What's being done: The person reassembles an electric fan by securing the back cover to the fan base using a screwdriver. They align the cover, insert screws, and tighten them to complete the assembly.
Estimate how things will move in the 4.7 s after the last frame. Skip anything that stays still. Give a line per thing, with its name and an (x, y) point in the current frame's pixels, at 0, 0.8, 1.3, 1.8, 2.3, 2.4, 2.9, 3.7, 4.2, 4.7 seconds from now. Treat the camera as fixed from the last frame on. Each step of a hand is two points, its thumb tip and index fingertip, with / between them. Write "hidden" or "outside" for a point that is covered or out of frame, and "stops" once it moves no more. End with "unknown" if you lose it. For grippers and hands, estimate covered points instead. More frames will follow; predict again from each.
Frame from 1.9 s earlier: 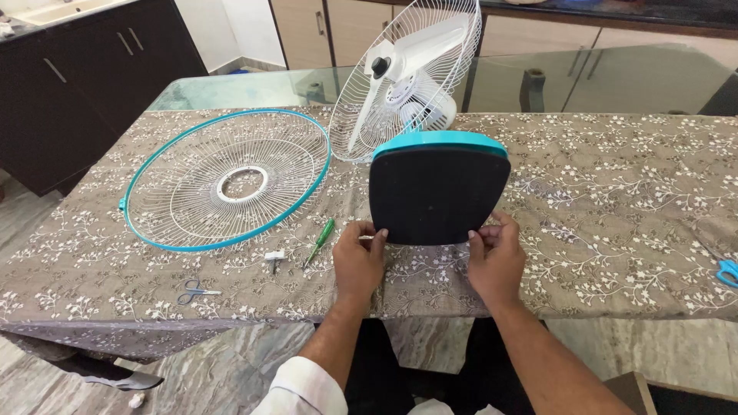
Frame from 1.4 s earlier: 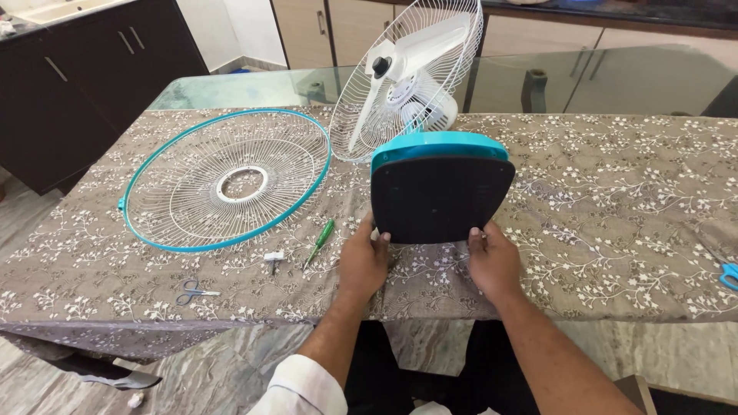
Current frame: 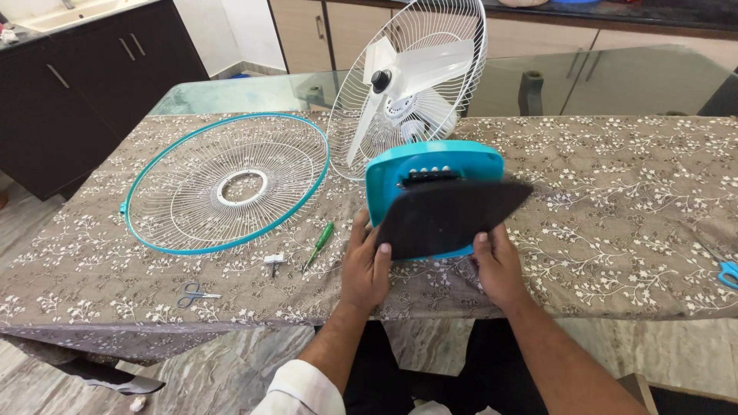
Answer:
black plastic base cover: (447, 217) (438, 211) (437, 209) (439, 211) (428, 207) (426, 211) (431, 208) (436, 212) (430, 211) (438, 210)
left hand: (385, 244)/(388, 216) (378, 235)/(355, 203) (398, 237)/(359, 201) (400, 256)/(362, 204) (400, 249)/(362, 206) (399, 249)/(371, 214) (385, 233)/(363, 201) (387, 235)/(359, 199) (385, 233)/(374, 214) (390, 234)/(373, 211)
right hand: (479, 234)/(481, 211) (494, 227)/(471, 223) (490, 228)/(473, 227) (464, 255)/(476, 219) (466, 241)/(486, 232) (466, 240)/(487, 231) (466, 239)/(487, 219) (473, 235)/(479, 216) (472, 234)/(480, 224) (474, 236)/(481, 215)

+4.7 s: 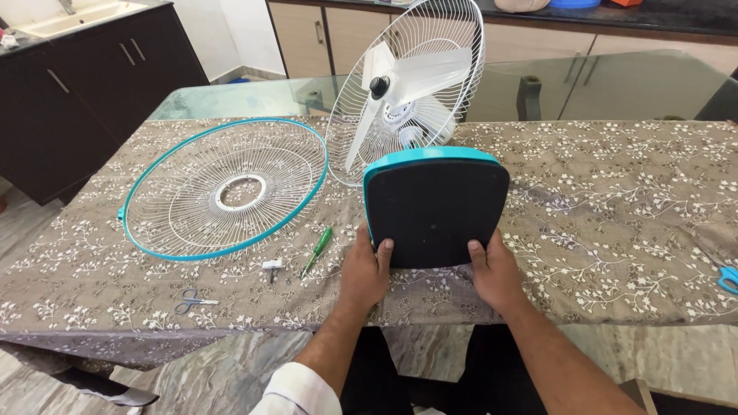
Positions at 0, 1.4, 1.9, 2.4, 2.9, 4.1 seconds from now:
black plastic base cover: (436, 214) (615, 181) (544, 220) (551, 237) stops
green screwdriver: (318, 249) (318, 249) (318, 249) (318, 249) (318, 249) (392, 258)
left hand: (388, 238)/(372, 215) (384, 244)/(370, 208) (392, 239)/(376, 223) (394, 240)/(377, 221) (346, 230)/(344, 222) (379, 261)/(386, 254)
right hand: (472, 240)/(479, 219) (593, 243)/(604, 225) (569, 269)/(552, 239) (517, 270)/(539, 245) (475, 259)/(487, 254) (476, 257)/(473, 269)

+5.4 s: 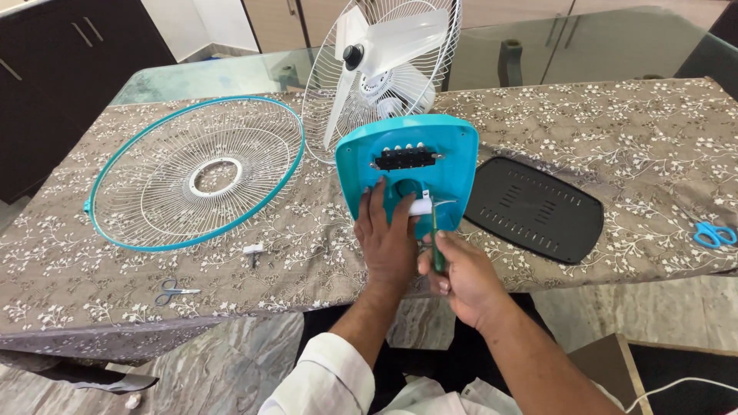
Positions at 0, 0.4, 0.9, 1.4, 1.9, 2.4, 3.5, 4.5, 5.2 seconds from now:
green screwdriver: (435, 236) (431, 234) (430, 234) (441, 229) (441, 219) (439, 216) (445, 217) (447, 220) (447, 204)
right hand: (443, 232)/(425, 241) (443, 231)/(424, 238) (443, 232)/(426, 239) (451, 223)/(439, 236) (442, 229)/(454, 230) (436, 223)/(447, 216) (447, 222)/(457, 216) (442, 226)/(452, 224) (456, 221)/(461, 204)

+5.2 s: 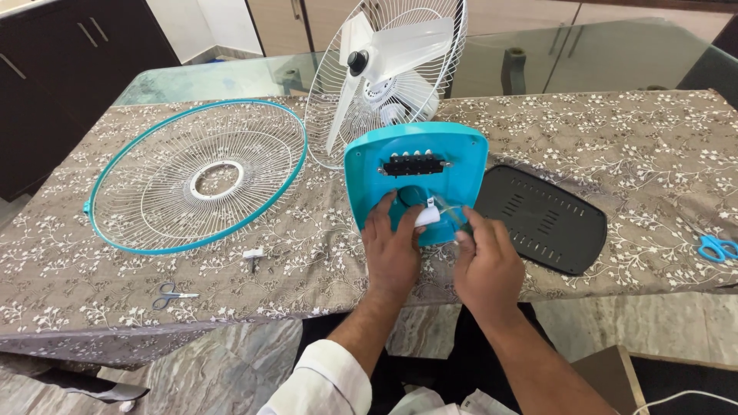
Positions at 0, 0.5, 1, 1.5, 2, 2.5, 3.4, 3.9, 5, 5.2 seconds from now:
green screwdriver: (455, 216) (441, 212) (433, 203) (437, 200) (435, 204) (441, 201) (446, 201) (445, 196) (444, 204) (440, 202)
right hand: (461, 231)/(467, 214) (429, 214)/(441, 211) (425, 205)/(437, 201) (429, 206)/(436, 203) (426, 205)/(436, 202) (427, 209)/(444, 207) (428, 205)/(439, 206) stops

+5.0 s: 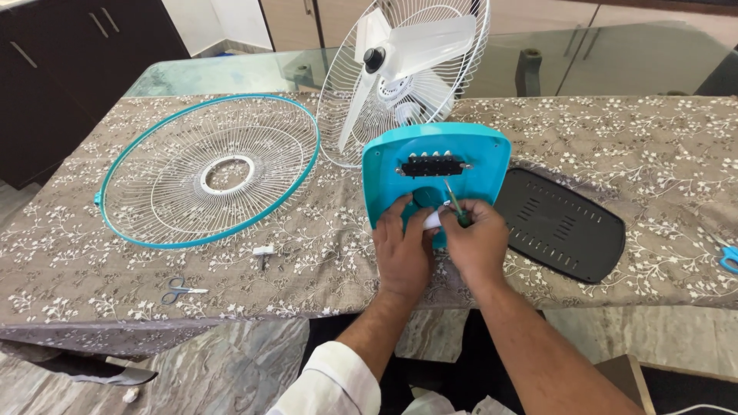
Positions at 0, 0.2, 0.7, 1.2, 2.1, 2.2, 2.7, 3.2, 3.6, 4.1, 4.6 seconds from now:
green screwdriver: (457, 206) (453, 204) (459, 202) (455, 204) (459, 207) (458, 205) (458, 207) (460, 213) (482, 223) (480, 226) (484, 231)
white cylindrical capacitor: (432, 220) (430, 219) (432, 219) (432, 221) (430, 220) (431, 219) (433, 222) (435, 225) (450, 228) (441, 220) (437, 224)
left hand: (431, 227)/(429, 210) (429, 226)/(426, 209) (430, 226)/(427, 209) (431, 227)/(427, 210) (428, 228)/(426, 210) (429, 227)/(425, 209) (431, 229)/(428, 210) (433, 231)/(432, 214) (441, 235)/(445, 216) (433, 231)/(436, 215) (441, 235)/(433, 225)
right hand: (442, 208)/(450, 211) (440, 207)/(449, 210) (438, 207)/(445, 205) (443, 209)/(448, 211) (440, 209)/(449, 213) (441, 208)/(450, 212) (444, 209)/(449, 210) (444, 212)/(453, 219) (464, 223)/(462, 228) (469, 232)/(463, 233) (471, 235)/(470, 235)

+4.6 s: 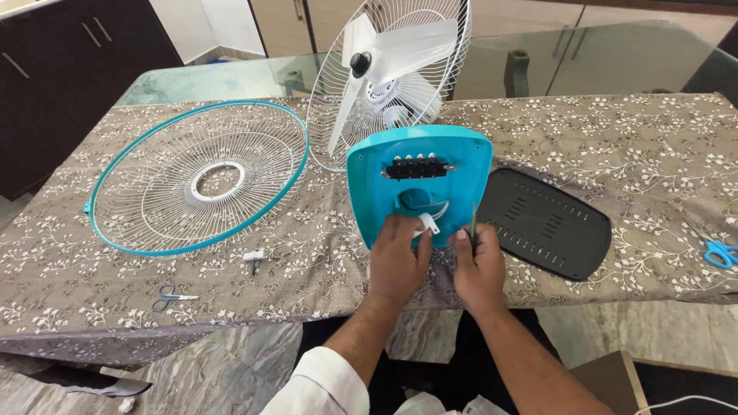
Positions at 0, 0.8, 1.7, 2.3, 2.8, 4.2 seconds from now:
green screwdriver: (473, 231) (451, 233) (464, 229) (464, 235) (463, 235) (453, 217)
white cylindrical capacitor: (426, 225) (437, 215) (433, 231) (431, 220) (436, 209) (432, 214)
left hand: (430, 235)/(422, 225) (425, 229)/(425, 215) (432, 240)/(429, 216) (430, 229)/(417, 213) (432, 222)/(420, 200) (430, 224)/(423, 207)
right hand: (460, 234)/(460, 235) (442, 240)/(437, 242) (455, 232)/(450, 237) (440, 240)/(441, 243) (441, 238)/(439, 241) (437, 220)/(442, 219)

